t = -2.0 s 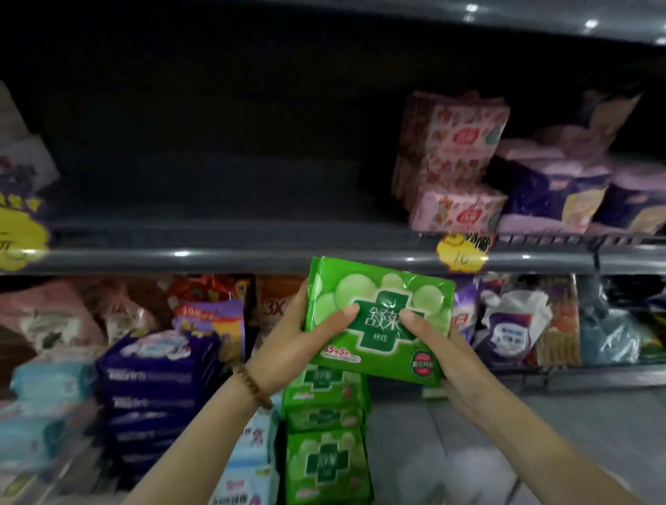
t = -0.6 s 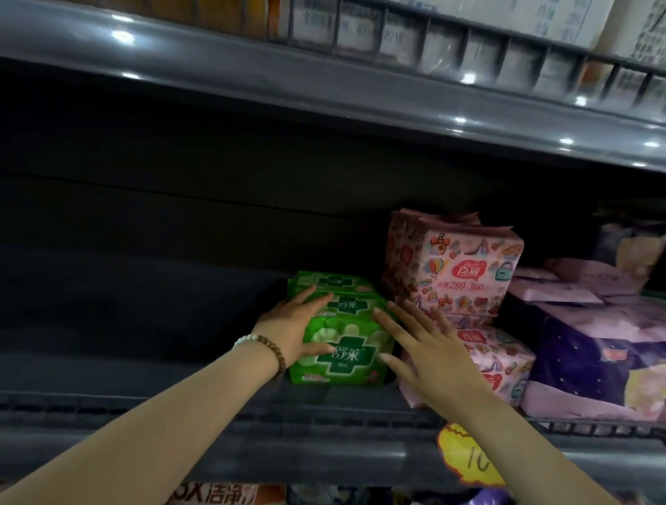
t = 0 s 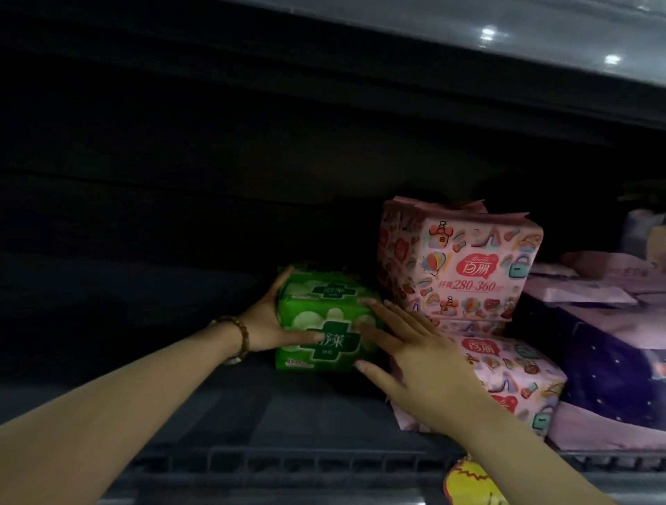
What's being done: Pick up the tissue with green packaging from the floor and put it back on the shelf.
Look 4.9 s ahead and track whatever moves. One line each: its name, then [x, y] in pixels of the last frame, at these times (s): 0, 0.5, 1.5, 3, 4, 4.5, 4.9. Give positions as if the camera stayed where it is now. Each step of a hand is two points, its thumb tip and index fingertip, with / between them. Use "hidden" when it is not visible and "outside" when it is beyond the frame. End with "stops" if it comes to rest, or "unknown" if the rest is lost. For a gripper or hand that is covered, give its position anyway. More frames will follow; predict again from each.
green tissue packs: [327, 325] [330, 326] [309, 312] stops
green tissue packs: hidden hidden outside [334, 377] [344, 368] stops
left hand: [319, 339]/[291, 263] [320, 349]/[285, 267] outside [296, 394]/[295, 327] outside outside outside
right hand: [360, 361]/[362, 333] [366, 368]/[366, 336] outside [371, 414]/[365, 350] outside outside outside

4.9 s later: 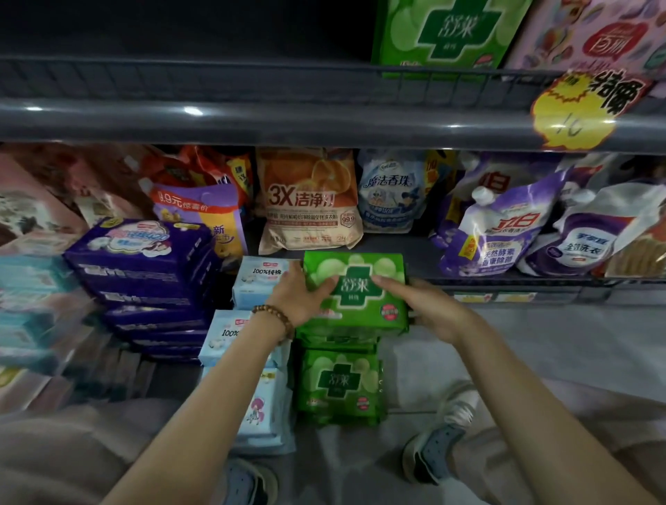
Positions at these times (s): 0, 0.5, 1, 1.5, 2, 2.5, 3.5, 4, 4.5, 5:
green tissue packs: [356, 292] [343, 288] [361, 294] [476, 178] [473, 58] [461, 55] outside outside outside outside
left hand: [335, 275]/[310, 268] [329, 282]/[300, 308] [348, 282]/[343, 295] [393, 188]/[386, 206] [455, 40]/[436, 31] [513, 8]/[440, 38] outside outside [366, 237]/[347, 196] [340, 357]/[334, 353]
right hand: [371, 280]/[369, 283] [358, 276]/[357, 286] [382, 285]/[365, 288] [613, 183]/[543, 128] [552, 19]/outside [546, 9]/[518, 5] outside outside [409, 214]/[415, 167] [354, 364]/[379, 360]

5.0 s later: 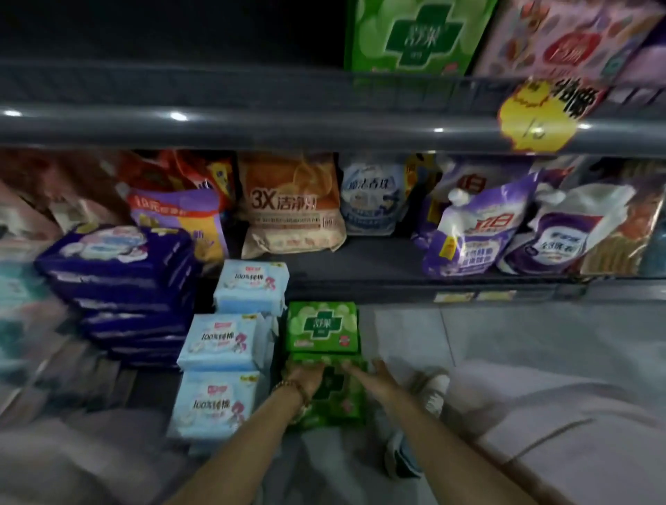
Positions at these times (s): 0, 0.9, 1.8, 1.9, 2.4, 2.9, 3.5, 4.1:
green tissue pack: [328, 387] [383, 333] outside outside outside outside stops
green tissue packs: [323, 327] [323, 327] [323, 327] [323, 327] [323, 327] [323, 327] [323, 327] [327, 309]
left hand: [323, 358]/[317, 354] [355, 325]/[330, 316] outside outside outside [402, 77]/[377, 17] [323, 321]/[304, 309] [296, 309]/[303, 326]
right hand: [337, 365]/[363, 360] [390, 319]/[416, 313] outside outside outside [440, 88]/outside [355, 335]/[370, 317] [341, 320]/[348, 322]

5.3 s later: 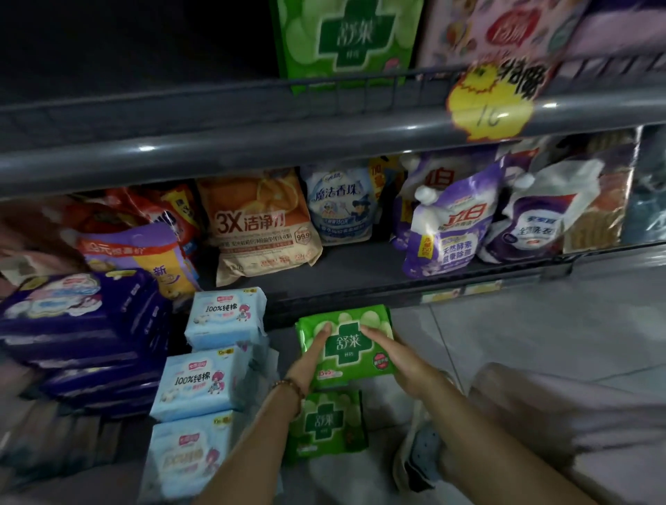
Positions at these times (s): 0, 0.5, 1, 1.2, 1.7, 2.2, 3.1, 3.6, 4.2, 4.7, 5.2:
green tissue packs: [347, 345] [423, 260] outside outside outside outside outside outside hidden hidden hidden
green tissue pack: [326, 424] [326, 424] [326, 424] [326, 424] [326, 424] [326, 424] [326, 424] [326, 424] [326, 422] [337, 399] [365, 303]
left hand: [329, 325]/[336, 343] [406, 249]/[402, 233] unknown
right hand: [356, 328]/[355, 327] [477, 286]/[474, 223] unknown

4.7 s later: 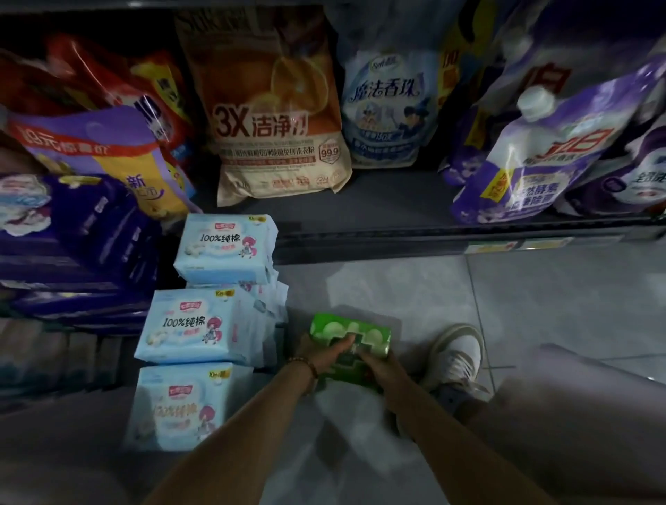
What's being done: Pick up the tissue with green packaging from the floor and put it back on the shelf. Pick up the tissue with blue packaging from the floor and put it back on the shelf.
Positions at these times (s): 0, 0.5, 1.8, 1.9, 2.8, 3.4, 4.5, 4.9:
green tissue pack: [350, 347] [425, 275] hidden hidden hidden hidden hidden hidden
light blue tissue packs: [227, 247] [227, 247] [227, 247] [227, 247] [227, 247] [227, 247] [178, 263] [178, 315]
left hand: [364, 330]/[339, 335] [383, 251]/[356, 213] unknown
right hand: [357, 355]/[358, 350] [436, 264]/[455, 247] unknown

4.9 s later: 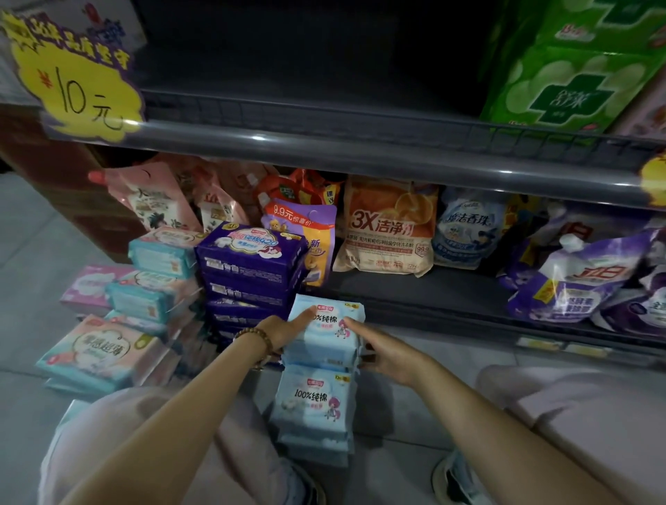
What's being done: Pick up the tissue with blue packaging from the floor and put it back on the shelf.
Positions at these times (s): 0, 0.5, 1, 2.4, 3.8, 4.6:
light blue tissue packs: [326, 328] [336, 328] [443, 194] [440, 77] [445, 48] [445, 48]
light blue tissue packs: [314, 399] [314, 399] [314, 399] [314, 399] [314, 399] [327, 410]
left hand: [317, 305]/[297, 341] [334, 309]/[333, 333] [434, 188]/[435, 163] [443, 74]/[442, 21] [329, 351]/[323, 342] [331, 384]/[318, 406]
right hand: [340, 320]/[336, 331] [354, 324]/[337, 332] [495, 198]/[491, 161] [476, 136]/[468, 109] [349, 359]/[373, 358] [329, 390]/[321, 403]

